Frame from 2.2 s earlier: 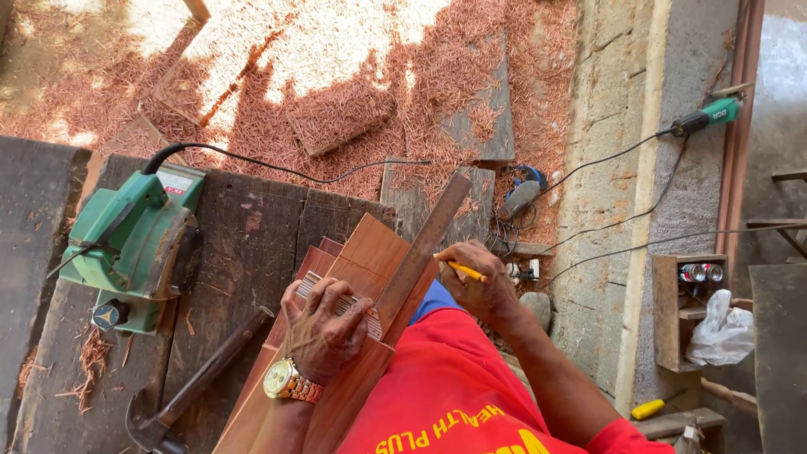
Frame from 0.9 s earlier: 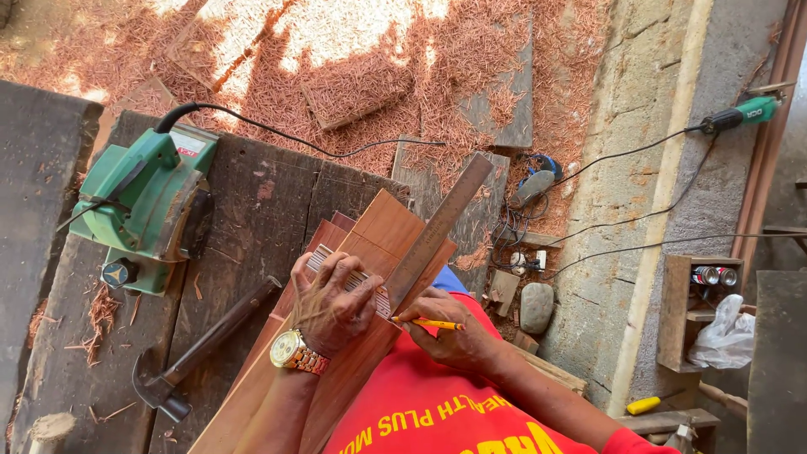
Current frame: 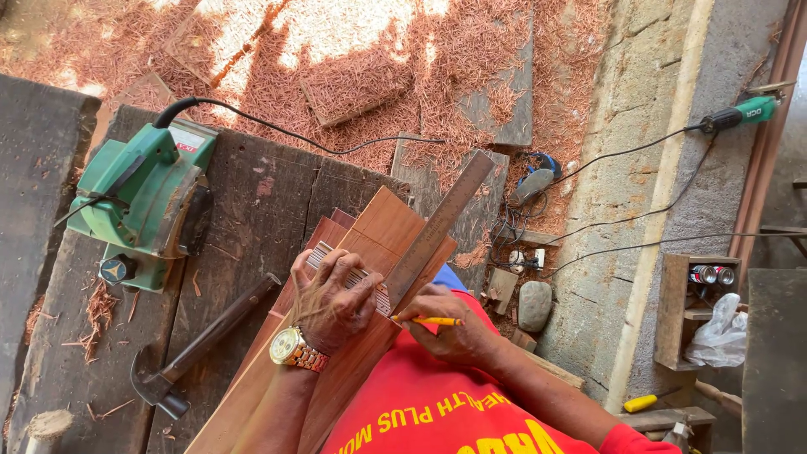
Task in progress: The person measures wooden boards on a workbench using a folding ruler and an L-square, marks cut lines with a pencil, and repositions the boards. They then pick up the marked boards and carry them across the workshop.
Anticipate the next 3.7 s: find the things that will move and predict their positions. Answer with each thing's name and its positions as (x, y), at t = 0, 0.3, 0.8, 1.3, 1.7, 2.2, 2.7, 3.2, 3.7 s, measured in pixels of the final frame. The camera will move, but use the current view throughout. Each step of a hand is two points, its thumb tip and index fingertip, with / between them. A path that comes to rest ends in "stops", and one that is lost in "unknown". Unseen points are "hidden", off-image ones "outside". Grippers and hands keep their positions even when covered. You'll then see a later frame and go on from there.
yellow pencil: (431, 320) (436, 303) (444, 288) (431, 322) (481, 237) (439, 303) (472, 251) (491, 244) (495, 258)
light reddish-brown marked wooden board: (325, 346) (324, 345) (323, 345) (323, 347) (325, 342) (326, 340) (325, 340) (319, 347) (357, 251)
left hand: (373, 295)/(377, 277) (372, 295)/(377, 276) (371, 294)/(377, 277) (372, 295)/(377, 277) (372, 294)/(378, 277) (374, 292)/(378, 274) (374, 293)/(378, 276) (371, 293)/(377, 279) (409, 284)/(380, 254)
right hand: (409, 325)/(405, 318) (414, 313)/(410, 306) (421, 299)/(420, 292) (408, 326)/(403, 320) (456, 246)/(457, 244) (417, 311)/(414, 306) (446, 261)/(443, 256) (478, 243)/(472, 241) (485, 261)/(481, 259)

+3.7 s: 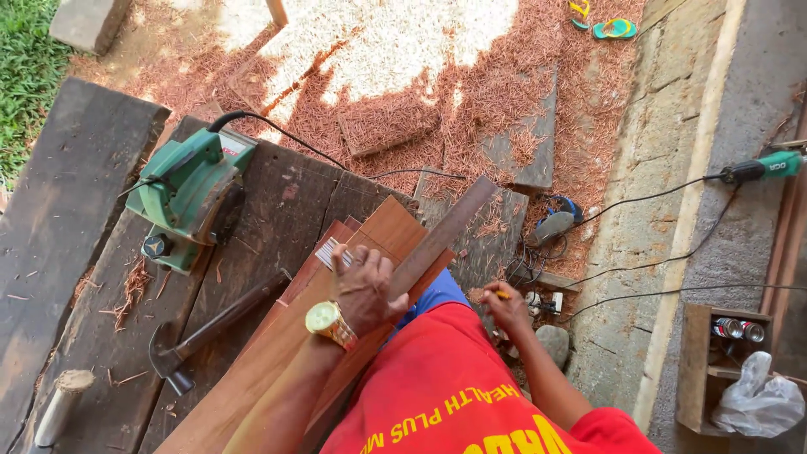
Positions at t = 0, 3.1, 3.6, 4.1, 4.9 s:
yellow pencil: (499, 294) (486, 277) (478, 271) (472, 274) hidden
metal L-square: (426, 252) hidden hidden (330, 235) (331, 219)
right hand: (489, 295)/(486, 294) (482, 288)/(484, 301) (477, 287)/(478, 288) (470, 279)/(476, 282) (622, 332)/(599, 352)

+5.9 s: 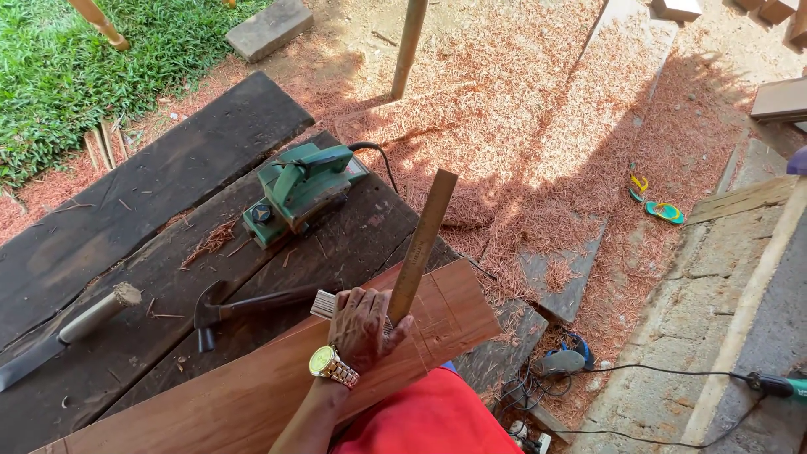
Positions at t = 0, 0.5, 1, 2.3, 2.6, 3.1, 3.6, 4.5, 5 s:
yellow pencil: hidden (535, 308) (503, 316) (503, 317) (502, 317) (503, 316) (503, 317) (502, 314) (509, 317)
light reddish-brown marked wooden board: (271, 391) (271, 391) (291, 383) (304, 373) (304, 371) (304, 371) (307, 371) (295, 361) (257, 398)

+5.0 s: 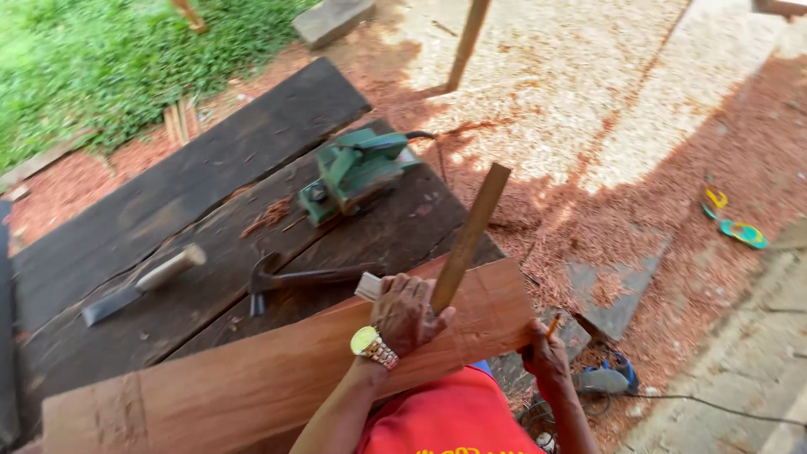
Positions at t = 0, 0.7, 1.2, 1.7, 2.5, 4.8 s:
metal L-square: (462, 252) (461, 252) (462, 252) (462, 252) (455, 253) (215, 206)
light reddish-brown marked wooden board: (296, 366) (306, 368) (305, 371) (305, 372) (315, 369) (309, 379)
left hand: (452, 311)/(432, 286) (454, 311)/(432, 285) (455, 311)/(433, 285) (455, 312)/(435, 285) (455, 310)/(433, 285) (175, 434)/(158, 432)

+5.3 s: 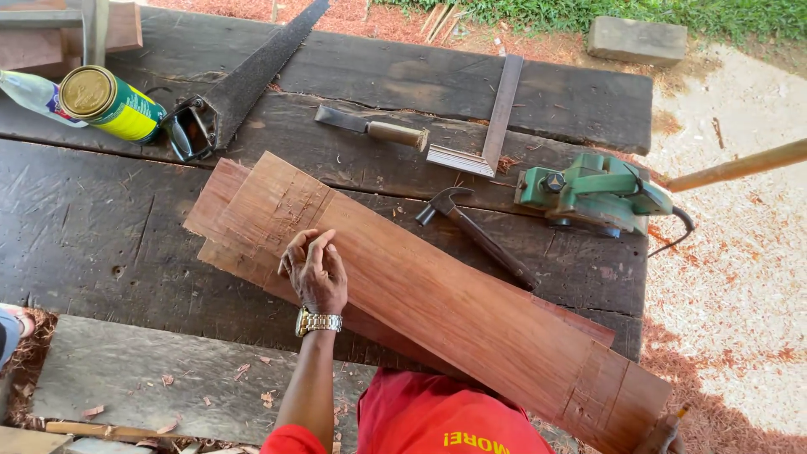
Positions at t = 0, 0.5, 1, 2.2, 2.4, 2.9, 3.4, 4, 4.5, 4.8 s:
yellow pencil: hidden (660, 402) (657, 394) (661, 399) (667, 397) (559, 320) (494, 160) (494, 131) (506, 159) (505, 150)
metal L-square: (498, 126) (498, 126) (498, 126) (498, 126) (498, 126) (498, 126) (504, 114) (495, 93) (514, 112) (514, 110)
light reddish-brown marked wooden board: (435, 296) (428, 296) (421, 289) (428, 285) (427, 282) (433, 282) (425, 281) (432, 283) stops
left hand: (332, 245)/(333, 233) (331, 242)/(332, 232) (328, 241)/(329, 229) (328, 236)/(328, 224) (330, 234)/(331, 222) (530, 314)/(549, 303) (464, 166)/(468, 164) (463, 139)/(464, 137) (474, 168)/(476, 164) (475, 160)/(478, 156)

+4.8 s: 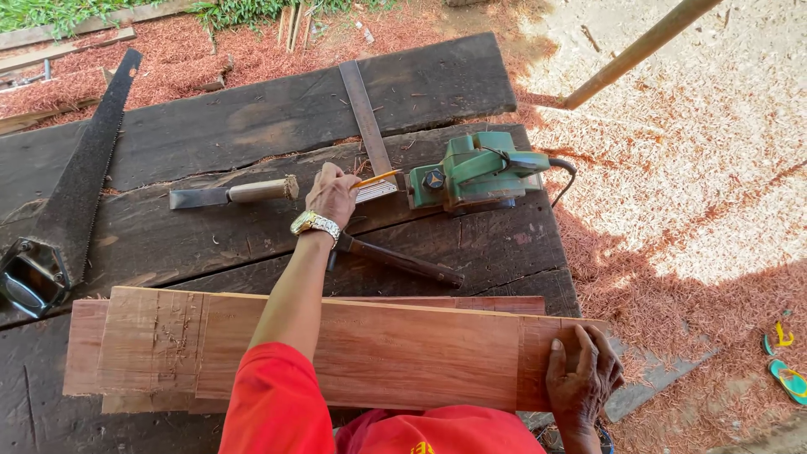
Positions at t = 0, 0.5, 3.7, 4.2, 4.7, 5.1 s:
yellow pencil: (377, 178) (368, 186) (314, 221) stops
metal L-square: (369, 131) (348, 127) stops
light reddish-brown marked wooden board: (353, 349) (354, 348) (359, 333) (360, 322) (323, 313) (291, 318)
left hand: (358, 190)/(361, 184) (349, 199)/(348, 183) (287, 334)/(282, 321) (301, 336)/(279, 308) (323, 357)/(296, 308) outside

